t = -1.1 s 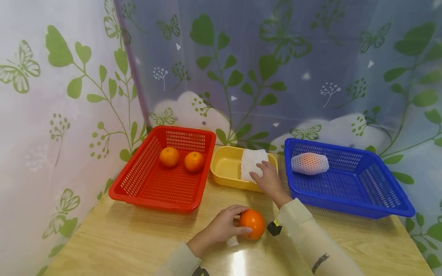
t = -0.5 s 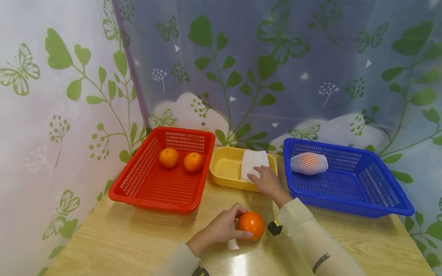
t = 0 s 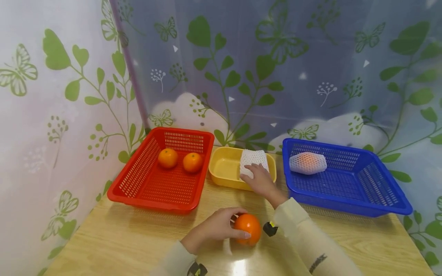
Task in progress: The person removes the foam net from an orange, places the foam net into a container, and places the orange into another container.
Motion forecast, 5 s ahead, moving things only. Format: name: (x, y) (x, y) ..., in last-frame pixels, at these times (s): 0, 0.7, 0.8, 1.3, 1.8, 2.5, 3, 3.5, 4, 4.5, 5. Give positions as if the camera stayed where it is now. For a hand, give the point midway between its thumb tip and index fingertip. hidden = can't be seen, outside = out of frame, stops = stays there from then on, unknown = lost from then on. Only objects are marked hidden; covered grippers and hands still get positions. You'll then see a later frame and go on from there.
orange: (247, 229) (227, 219) (224, 219) (199, 222) (177, 171) (166, 156) (165, 155) (159, 158) (159, 160) (157, 165) (160, 171)
left hand: (249, 220) (228, 209) (226, 209) (203, 208) (181, 156) (165, 145) (166, 145) (164, 151) (165, 153) (165, 158) (167, 163)
right hand: (242, 169) (216, 171) (213, 171) (201, 176) stops

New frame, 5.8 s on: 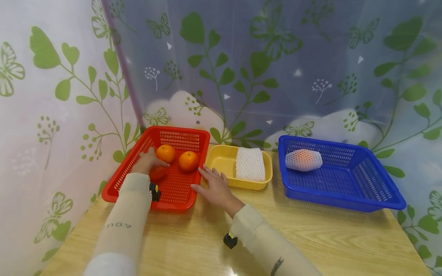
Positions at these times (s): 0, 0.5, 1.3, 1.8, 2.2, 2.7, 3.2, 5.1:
left hand: (164, 155) (167, 153) (173, 142) (191, 137) (212, 141) (243, 146) (264, 154) (286, 179)

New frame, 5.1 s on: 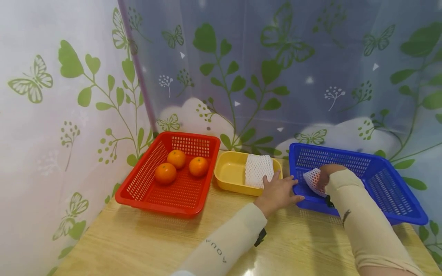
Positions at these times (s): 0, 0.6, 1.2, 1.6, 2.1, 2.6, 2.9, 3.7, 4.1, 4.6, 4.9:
orange: hidden (320, 182) (318, 176) (319, 175) (314, 177) (300, 180) (292, 183) (268, 208) (259, 218) (258, 223) (257, 223)
white foam net: hidden (317, 181) (317, 176) (318, 177) (315, 180) (300, 183) (292, 186) (267, 211) (258, 221) (257, 226) (256, 226)
left hand: (297, 187) (297, 187) (297, 186) (296, 185) (295, 171) (289, 172) (280, 177) (260, 201) (255, 209) (255, 213) (253, 213)

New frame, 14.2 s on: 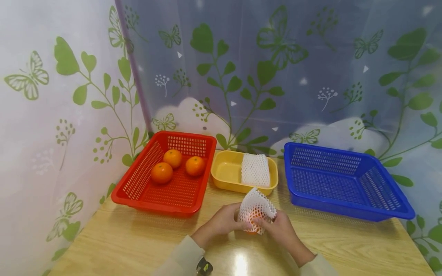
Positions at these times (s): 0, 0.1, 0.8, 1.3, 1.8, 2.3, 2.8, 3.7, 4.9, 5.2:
white foam net: (257, 209) (256, 209) (257, 208) (257, 207) (258, 205) (258, 203) (258, 204) (262, 201) (266, 184) (265, 170)
right hand: (254, 211) (254, 209) (253, 212) (255, 211) (256, 206) (254, 208) (256, 208) (261, 202) (263, 189) (263, 177)

